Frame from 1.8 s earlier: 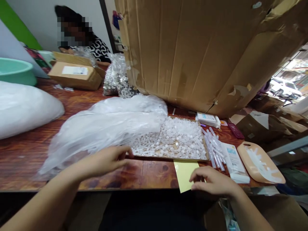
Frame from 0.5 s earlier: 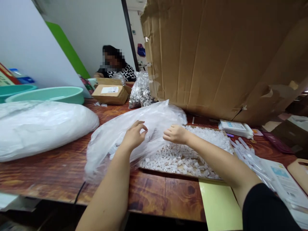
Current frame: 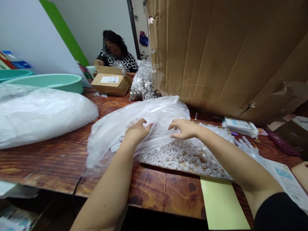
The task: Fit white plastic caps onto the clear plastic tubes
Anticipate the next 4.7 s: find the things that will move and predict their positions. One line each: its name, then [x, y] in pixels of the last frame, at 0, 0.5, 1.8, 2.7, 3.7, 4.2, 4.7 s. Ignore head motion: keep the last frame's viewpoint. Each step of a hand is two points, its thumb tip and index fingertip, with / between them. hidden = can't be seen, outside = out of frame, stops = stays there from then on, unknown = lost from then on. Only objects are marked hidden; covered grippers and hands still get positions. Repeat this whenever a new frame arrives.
clear plastic tube: hidden hidden [183, 147] [191, 153] [187, 144] [189, 146] [192, 144]
left hand: [151, 124]/[146, 124] [155, 126]/[154, 126] [190, 155]/[186, 149] [195, 157]/[189, 155] [190, 145]/[188, 147] [192, 143]/[191, 144] [189, 142]/[190, 146]
right hand: [171, 137]/[169, 131] [196, 146]/[194, 149] [200, 151]/[203, 147] [203, 159]/[203, 157] [201, 154]/[199, 156] [195, 155]/[191, 152] [202, 145]/[199, 142]

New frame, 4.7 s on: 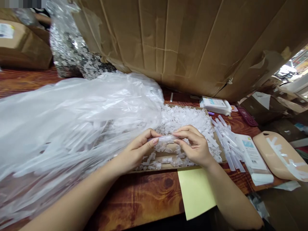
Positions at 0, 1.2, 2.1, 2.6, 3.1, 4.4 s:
clear plastic tube: [163, 139] [169, 150] hidden hidden hidden hidden
left hand: [159, 138]/[161, 140] [167, 148]/[166, 152] unknown
right hand: [177, 139]/[173, 135] [176, 150]/[174, 152] [183, 139]/[180, 137] [149, 154]/[147, 156] [146, 152]/[145, 153] [157, 154]/[156, 157]

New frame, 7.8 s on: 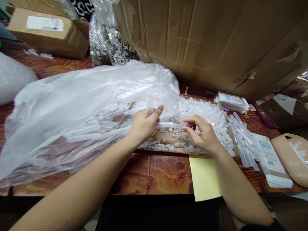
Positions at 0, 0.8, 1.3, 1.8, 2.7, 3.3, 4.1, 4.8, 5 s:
clear plastic tube: [167, 125] [173, 128] [176, 134] [176, 135] [172, 131] hidden hidden hidden hidden
clear plastic tube: [150, 107] [156, 118] [163, 121] [161, 120] [159, 120] [152, 111] [168, 125] [162, 111] [175, 114]
left hand: [163, 106]/[158, 123] [170, 110]/[164, 128] [173, 115]/[166, 132] [174, 117]/[171, 131] [170, 113]/[161, 129] [166, 107]/[154, 123] [174, 127]/[172, 128] [164, 111]/[161, 116] [170, 114]/[164, 123]
right hand: [182, 128]/[179, 124] [179, 130]/[177, 130] [179, 141]/[180, 134] unknown

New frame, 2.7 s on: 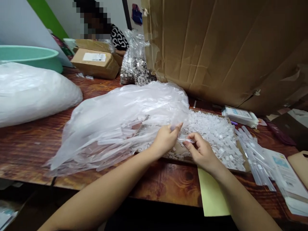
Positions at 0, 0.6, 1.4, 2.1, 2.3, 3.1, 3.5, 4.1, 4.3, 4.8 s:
clear plastic tube: [173, 128] [168, 120] [181, 133] [177, 121] [188, 124] [192, 132] [184, 124] [184, 125] [192, 130] [192, 134]
left hand: [183, 123]/[174, 137] [179, 117]/[168, 131] [187, 135]/[183, 136] [178, 120]/[174, 125] [184, 124]/[177, 131] [190, 128]/[184, 136] [185, 121]/[178, 127] [186, 122]/[181, 130] [190, 126]/[184, 134] [189, 130]/[183, 137]
right hand: [184, 139]/[185, 143] [223, 129]/[222, 127] [183, 138]/[181, 129] [183, 142]/[181, 143] [198, 127]/[197, 126] [199, 133]/[200, 137] [191, 138]/[193, 135] [204, 127]/[207, 125] [202, 132]/[203, 130] [197, 135]/[197, 135]

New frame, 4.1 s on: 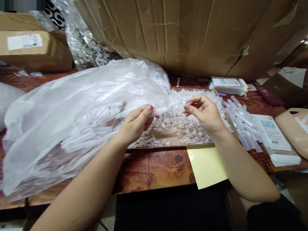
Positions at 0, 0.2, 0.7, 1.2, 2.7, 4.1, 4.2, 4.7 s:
clear plastic tube: [158, 112] [167, 115] [169, 119] [171, 119] [148, 110] [166, 116] [165, 118] [170, 119]
left hand: [157, 107]/[157, 118] [162, 111]/[161, 122] [165, 116]/[161, 125] [165, 116]/[161, 127] [162, 112]/[152, 102] [163, 109]/[158, 111] [165, 111]/[164, 113] [171, 123]/[171, 121]
right hand: [181, 108]/[186, 105] [176, 116]/[181, 112] [173, 120]/[174, 119] [172, 121]/[178, 122] [174, 130]/[171, 133] [175, 112]/[178, 110] [175, 113]/[178, 111] [175, 118]/[178, 118]

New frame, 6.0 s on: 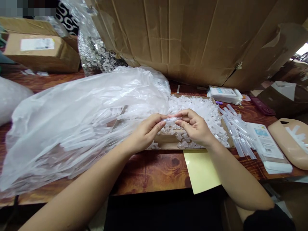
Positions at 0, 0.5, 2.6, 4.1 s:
left hand: [166, 122]/[170, 121] [168, 124]/[164, 125] [130, 111]/[130, 113] [168, 125]/[162, 129]
right hand: [174, 121]/[174, 119] [175, 122]/[181, 126] [176, 129]/[176, 131] [181, 125]/[182, 124]

